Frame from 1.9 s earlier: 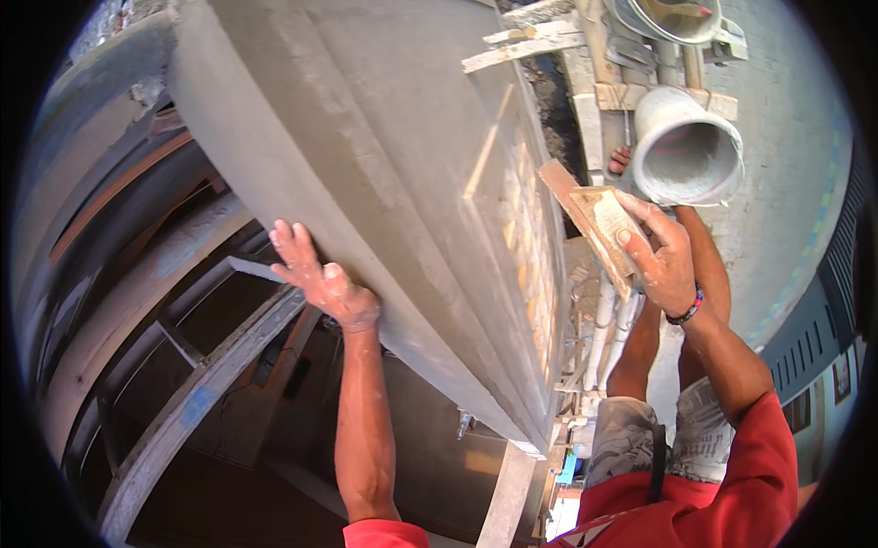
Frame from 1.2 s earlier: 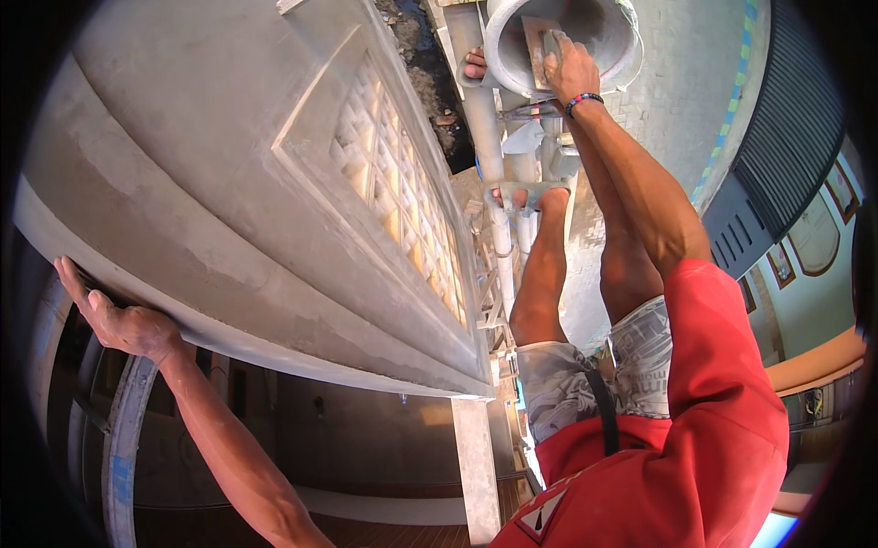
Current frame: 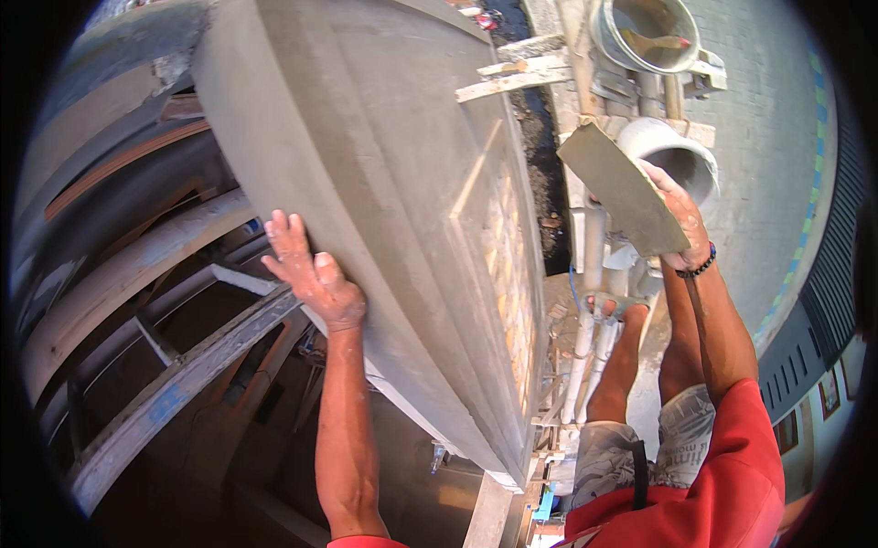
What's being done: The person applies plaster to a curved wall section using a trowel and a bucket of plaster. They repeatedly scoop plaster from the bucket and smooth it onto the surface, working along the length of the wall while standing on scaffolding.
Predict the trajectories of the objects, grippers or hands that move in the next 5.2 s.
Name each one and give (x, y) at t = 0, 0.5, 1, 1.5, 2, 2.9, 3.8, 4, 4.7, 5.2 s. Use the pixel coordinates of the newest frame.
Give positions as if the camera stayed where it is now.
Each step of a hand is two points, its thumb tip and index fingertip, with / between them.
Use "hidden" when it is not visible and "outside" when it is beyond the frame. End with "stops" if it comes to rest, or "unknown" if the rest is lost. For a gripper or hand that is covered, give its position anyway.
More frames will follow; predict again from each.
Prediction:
rectangular plastering trowel with wooden handle: (621, 189) (394, 92) (355, 109) (351, 106) (357, 121) (327, 48) (430, 156) (352, 97) (651, 23) (670, 30)
right hand: (657, 191)/(628, 165) (431, 101)/(422, 52) (401, 124)/(390, 77) (397, 116)/(384, 71) (403, 136)/(394, 91) (355, 52)/(359, 10) (450, 179)/(449, 130) (382, 114)/(388, 69) (659, 20)/(655, 12) (690, 33)/(687, 15)

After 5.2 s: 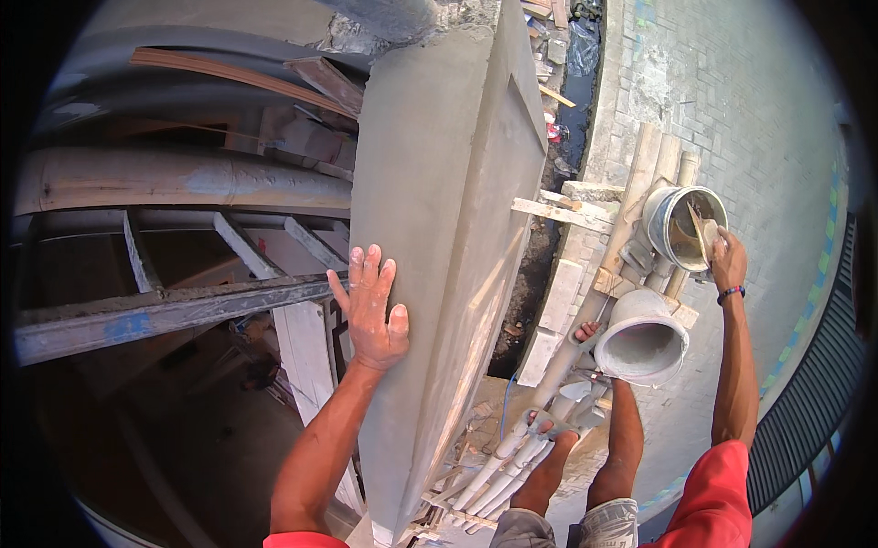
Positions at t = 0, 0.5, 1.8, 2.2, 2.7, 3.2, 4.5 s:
rectangular plastering trowel with wooden handle: (702, 233) (533, 100) (533, 81) (466, 252) (491, 237) (491, 180) (465, 260)
left hand: (399, 303)/(390, 261) (409, 303)/(401, 260) (416, 299)/(409, 256) (414, 302)/(378, 251) (405, 305)/(365, 255) (401, 305)/(364, 253) (396, 300)/(361, 248)
right hand: (717, 241)/(722, 225) (531, 126)/(566, 81) (583, 112)/(558, 53) (518, 291)/(486, 250) (551, 286)/(529, 220) (495, 199)/(519, 160) (487, 289)/(504, 243)

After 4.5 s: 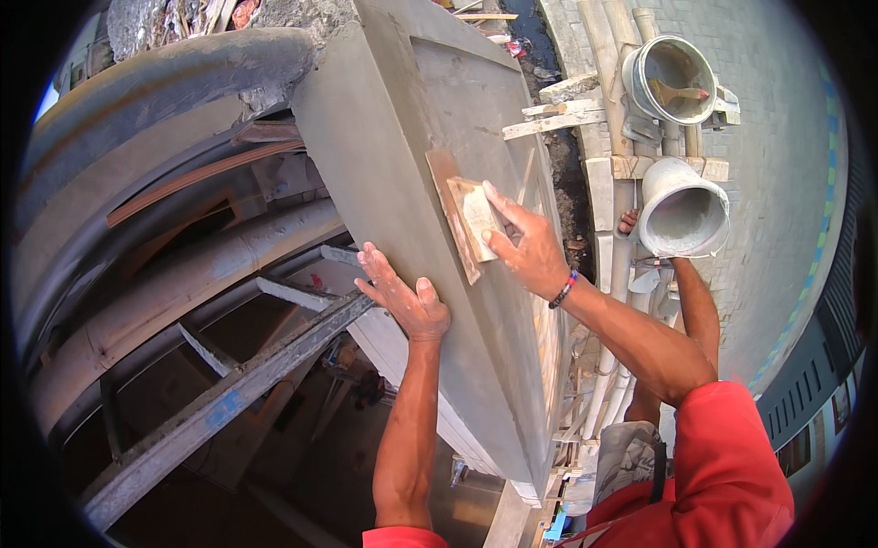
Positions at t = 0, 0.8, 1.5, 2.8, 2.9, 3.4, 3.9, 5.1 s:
rectangular plastering trowel with wooden handle: (462, 215) (509, 192) (415, 77) (490, 289) (521, 348) (450, 69) (534, 182) (468, 295)
right hand: (495, 232)/(491, 183) (517, 216)/(525, 160) (476, 80)/(420, 54) (552, 310)/(506, 299) (569, 351)/(524, 344) (459, 85)/(457, 23) (531, 193)/(530, 145) (499, 298)/(477, 285)

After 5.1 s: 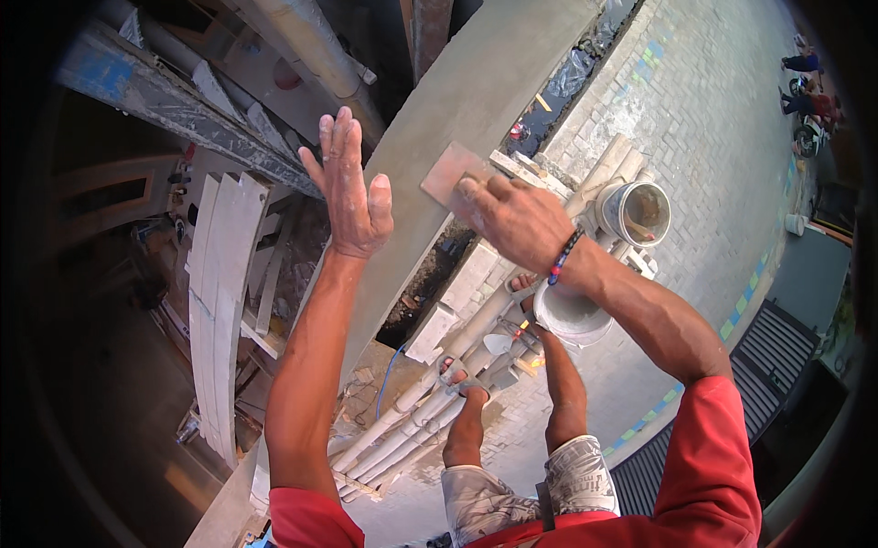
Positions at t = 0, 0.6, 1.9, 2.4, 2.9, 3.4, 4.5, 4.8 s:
rectangular plastering trowel with wooden handle: (464, 184) (422, 271) (489, 246) (516, 129) (556, 172) (516, 241) (510, 174) (479, 297)
left hand: (381, 180)/(354, 121) (340, 348)/(315, 316) (363, 329)/(361, 292) stops
right hand: (489, 205)/(481, 181) (450, 272)/(442, 245) (506, 235)/(507, 213) (529, 142)/(519, 114) (564, 177)/(575, 149) (518, 232)/(526, 207) (516, 183)/(530, 157) (484, 292)/(494, 270)

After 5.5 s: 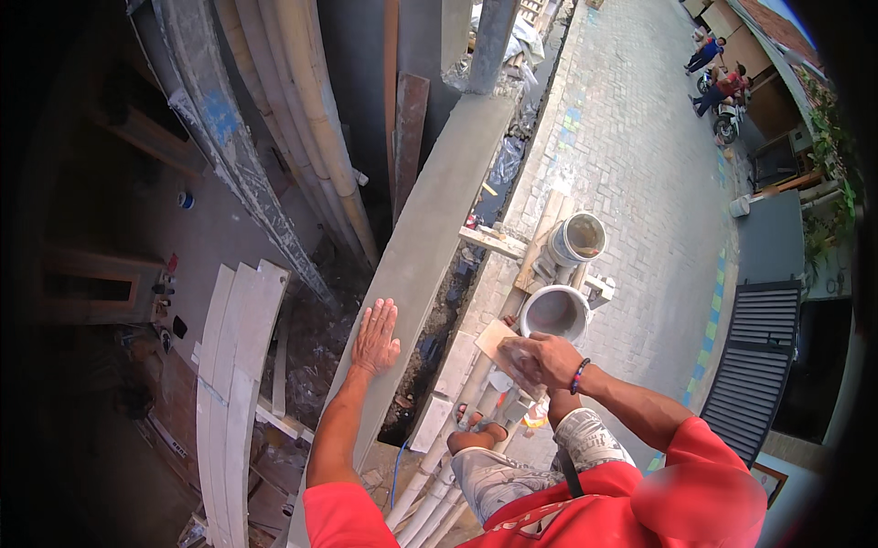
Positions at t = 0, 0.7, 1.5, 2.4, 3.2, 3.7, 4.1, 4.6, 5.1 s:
rectangular plastering trowel with wooden handle: (508, 352) (670, 385) (662, 324) (652, 404) (627, 310) (548, 264) (555, 261) (583, 227) (612, 231)
white plaster bucket: (554, 316) (554, 316) (554, 316) (554, 316) (564, 308) (512, 346) (493, 386) (481, 414) (455, 467)
blue and white water bucket: (578, 238) (578, 238) (578, 238) (578, 238) (578, 238) (578, 238) (588, 236) (577, 239) (585, 256)
left hand: (396, 342)/(394, 305) (443, 458)/(426, 449) (442, 472)/(428, 467) (491, 389)/(477, 383) (544, 336)/(540, 335) (508, 394)/(504, 393) (495, 432)/(492, 432) (491, 461)/(488, 458) (470, 514)/(465, 510)
right hand: (528, 366)/(514, 348) (667, 386)/(667, 371) (652, 332)/(640, 315) (654, 392)/(650, 394) (632, 306)/(625, 308) (545, 258)/(548, 257) (556, 257)/(559, 253) (585, 225)/(583, 228) (618, 223)/(615, 227)

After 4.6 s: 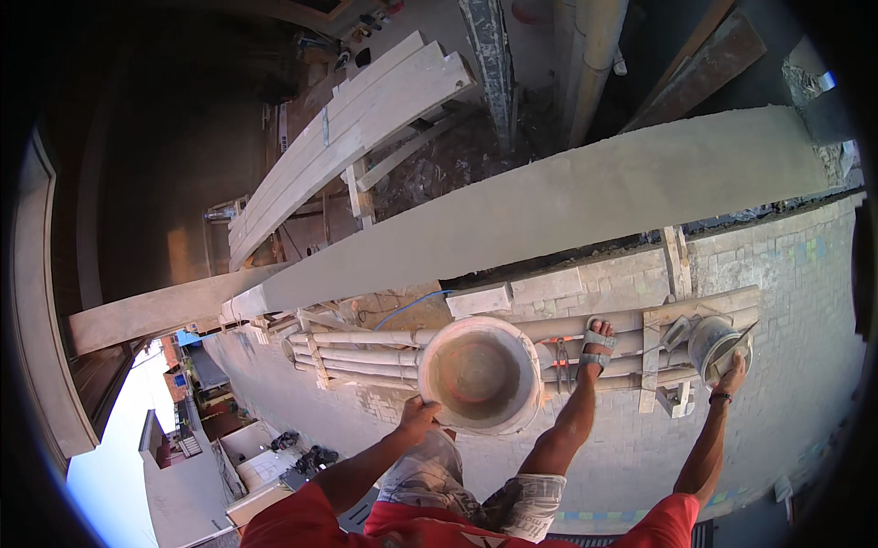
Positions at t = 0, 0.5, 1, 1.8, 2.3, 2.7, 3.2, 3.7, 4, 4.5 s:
rectangular plastering trowel with wooden handle: (733, 348) (739, 393) (722, 429) (688, 479) (629, 476) (616, 455) (638, 403) (682, 395) (677, 411) (685, 395)
white plaster bucket: (479, 375) (407, 387) (330, 390) (342, 400) (321, 403) (328, 407) (325, 392) (360, 366) (368, 364) (369, 363)
blue and white water bucket: (718, 349) (704, 374) (662, 405) (633, 418) (581, 440) (574, 426) (611, 384) (648, 367) (654, 369) (637, 349)
left hand: (440, 407)/(444, 401) (374, 421)/(378, 413) (323, 420)/(327, 417) (339, 422)/(346, 421) (317, 426)/(324, 425) (320, 431)/(325, 429) (315, 418)/(318, 416) (359, 393)/(361, 391) (375, 389)/(378, 388) (368, 384)/(369, 386)
right hand: (735, 350)/(731, 347) (749, 398)/(744, 394) (735, 433)/(727, 429) (699, 489)/(697, 478) (638, 486)/(638, 475) (625, 461)/(626, 451) (649, 405)/(650, 403) (687, 401)/(688, 396) (668, 387)/(679, 383) (615, 305)/(626, 298)

